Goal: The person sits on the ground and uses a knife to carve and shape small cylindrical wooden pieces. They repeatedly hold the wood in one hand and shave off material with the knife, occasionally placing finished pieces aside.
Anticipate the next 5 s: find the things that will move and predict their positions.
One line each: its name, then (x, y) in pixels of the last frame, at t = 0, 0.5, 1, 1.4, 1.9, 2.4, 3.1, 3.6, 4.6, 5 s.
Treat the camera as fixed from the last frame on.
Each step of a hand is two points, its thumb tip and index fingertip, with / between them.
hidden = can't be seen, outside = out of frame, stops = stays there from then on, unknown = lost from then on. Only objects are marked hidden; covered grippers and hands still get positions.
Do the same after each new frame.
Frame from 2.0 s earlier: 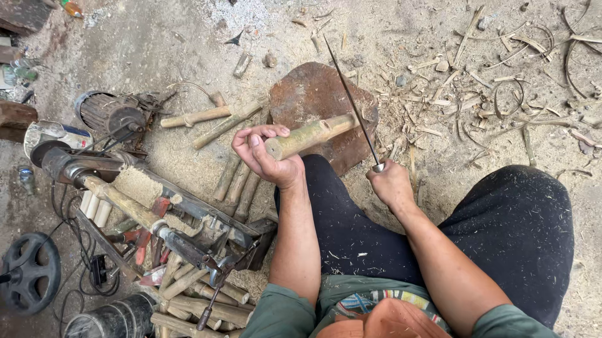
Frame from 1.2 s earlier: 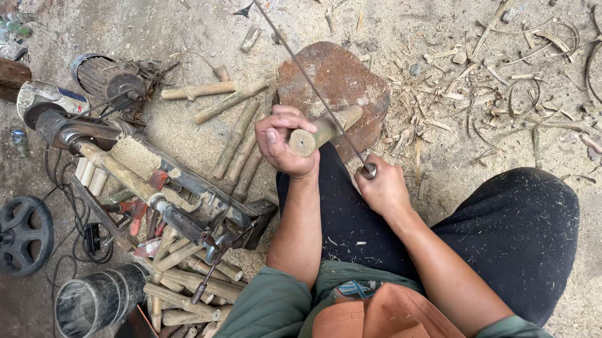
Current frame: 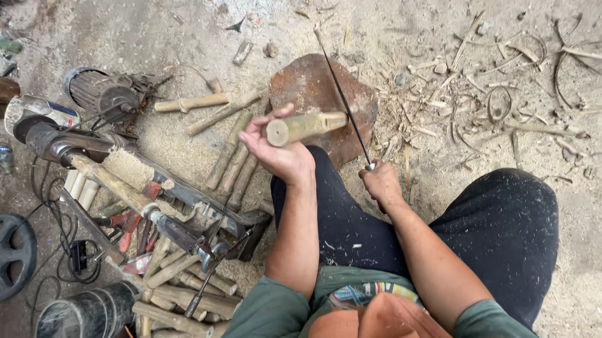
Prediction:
long machete knife: (347, 108) (311, 103) (331, 136) (300, 105) (313, 105) (309, 103) (332, 113) (354, 126) (344, 112) (323, 105)
short wooden stick: (307, 126) (311, 133) (311, 136) (311, 137) (312, 137) (312, 136) (310, 134) (312, 132) (308, 131) (314, 133)
left hand: (244, 144)/(268, 130) (265, 139)/(291, 133) (257, 143)/(284, 138) (253, 144)/(291, 139) (249, 145)/(289, 141) (260, 141)/(275, 133) (268, 136)/(283, 138) (264, 133)/(285, 136) (260, 134)/(284, 135) (265, 133)/(290, 131)
right hand: (364, 178)/(365, 179) (347, 180)/(358, 181) (348, 181)/(354, 182) (344, 184)/(354, 185) (354, 181)/(359, 183) (345, 184)/(352, 180) (352, 177)/(357, 179) (359, 177)/(363, 178) stops

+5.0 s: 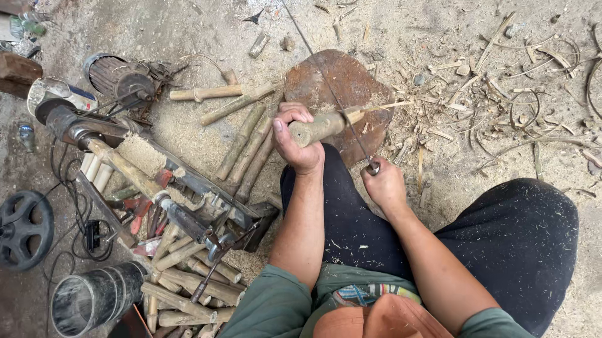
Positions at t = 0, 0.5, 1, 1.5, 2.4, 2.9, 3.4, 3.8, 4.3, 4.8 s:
long machete knife: (334, 97) (364, 116) (362, 113) (354, 118) (355, 119) (381, 166) (382, 149) (377, 108) (338, 103) (324, 87)
short wooden stick: (325, 126) (293, 113) (46, 334) (65, 307) (65, 307) (65, 307) (65, 307) (65, 307) (65, 307) hidden
wooden stick with a knot: (206, 92) (206, 92) (206, 92) (206, 92) (225, 88) (243, 92) (276, 100) (335, 114) (356, 113) (354, 113)
left hand: (276, 124)/(301, 123) (288, 102)/(288, 102) (139, 209)/(128, 167) (241, 113)/(235, 115) (256, 84)/(252, 69) unknown
right hand: (367, 172)/(370, 173) (368, 171)/(375, 169) (367, 171)/(370, 171) (356, 174)/(359, 178) (353, 171)/(358, 175) (369, 174)/(372, 174) (378, 172)/(380, 174) (370, 159)/(379, 166) (359, 165)/(367, 171) (355, 163)/(362, 165)

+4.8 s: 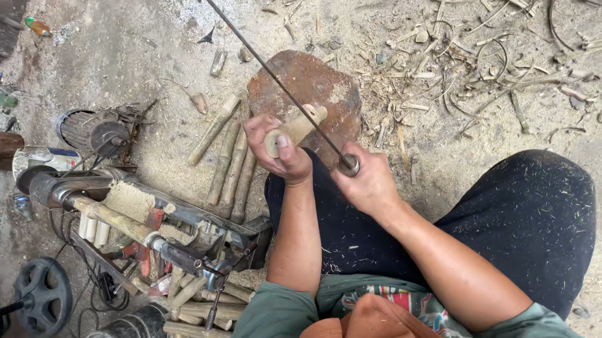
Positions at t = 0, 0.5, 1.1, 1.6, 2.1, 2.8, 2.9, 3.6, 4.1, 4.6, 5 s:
long machete knife: (284, 89) (284, 84) (285, 88) (289, 92) (287, 97) (306, 86) (309, 104) (335, 101) (289, 89) (287, 88) (305, 79)
left hand: (284, 143)/(274, 128) (276, 142)/(266, 128) (272, 141)/(269, 126) (270, 144)/(272, 128) (277, 143)/(281, 127) (279, 139)/(284, 121) (273, 139)/(278, 121) (252, 142)/(262, 130) (249, 142)/(271, 132) stops
right hand: (339, 170)/(347, 170) (336, 162)/(344, 159) (341, 164)/(347, 164) (341, 164)/(353, 170) (339, 168)/(348, 168) (347, 157)/(352, 160) (347, 159)/(350, 158) (359, 164)/(361, 171) (336, 165)/(342, 168) (334, 162)/(342, 163) (332, 164)/(338, 164)

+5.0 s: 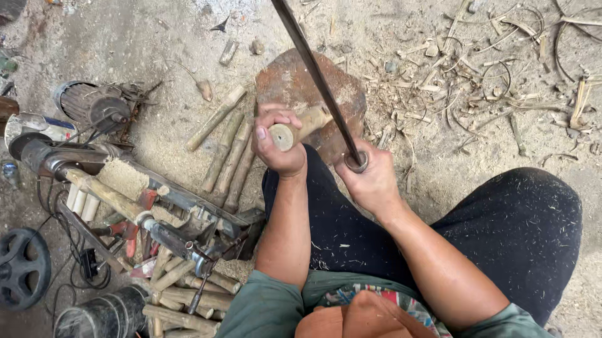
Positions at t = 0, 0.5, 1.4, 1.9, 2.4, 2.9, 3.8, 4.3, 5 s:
long machete knife: (320, 84) (303, 83) (333, 113) (296, 91) (287, 97) (299, 105) (345, 120) (338, 100) (327, 98)
wooden stick with a knot: (301, 126) (305, 125) (282, 127) (292, 132) (292, 133) (288, 129) (290, 137) (293, 135) (290, 132)
left hand: (263, 138)/(286, 130) (266, 137)/(289, 127) (220, 140)/(248, 121) (243, 138)/(273, 132) (243, 139)/(273, 130) (233, 135)/(268, 127) (267, 153)/(281, 122) (265, 131)/(275, 123) (268, 134)/(268, 125)
right hand: (338, 168)/(344, 169) (340, 170)/(347, 169) (349, 174)/(353, 177) (340, 166)/(349, 168) (339, 170)/(346, 168) (343, 169)/(348, 167) (358, 173)/(364, 174) (352, 164)/(362, 163) (346, 166)/(356, 167)

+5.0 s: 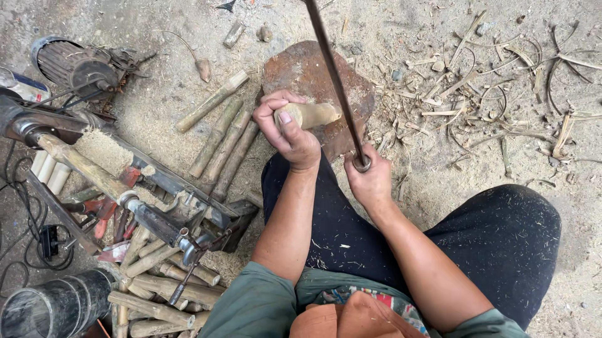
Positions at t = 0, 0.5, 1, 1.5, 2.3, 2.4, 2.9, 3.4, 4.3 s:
long machete knife: (339, 86) (339, 85) (328, 103) (345, 81) (340, 114) (327, 83) (330, 91) (316, 92) (330, 115)
wooden stick with a knot: (308, 115) (309, 116) (303, 119) (304, 118) (300, 124) (301, 121) (303, 123) (303, 123) (301, 129)
left hand: (284, 114)/(283, 104) (286, 115)/(284, 106) (274, 115)/(274, 105) (262, 117)/(272, 108) (260, 121)/(268, 111) (263, 123)/(272, 113) (268, 125)/(279, 117) (261, 119)/(273, 113) (266, 117)/(277, 110)

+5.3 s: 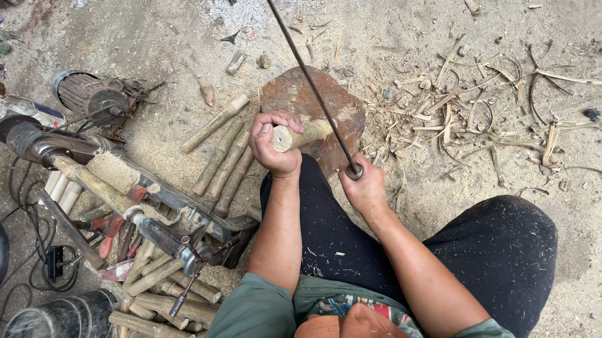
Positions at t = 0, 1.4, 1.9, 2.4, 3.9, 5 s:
long machete knife: (317, 94) (324, 93) (329, 103) (346, 113) (349, 130) (348, 131)
wooden stick with a knot: (302, 134) (308, 138) (308, 137) (306, 138) (304, 149) outside
left hand: (268, 129)/(282, 124) (273, 132)/(296, 139) (269, 127)/(289, 130) (259, 123)/(286, 132) (270, 136)/(300, 149) (162, 144)/(171, 126)
right hand: (343, 171)/(349, 172) (346, 171)/(352, 170) (346, 174)/(347, 170) (352, 170)/(355, 166) (365, 182)/(369, 184) (358, 186)/(360, 187)

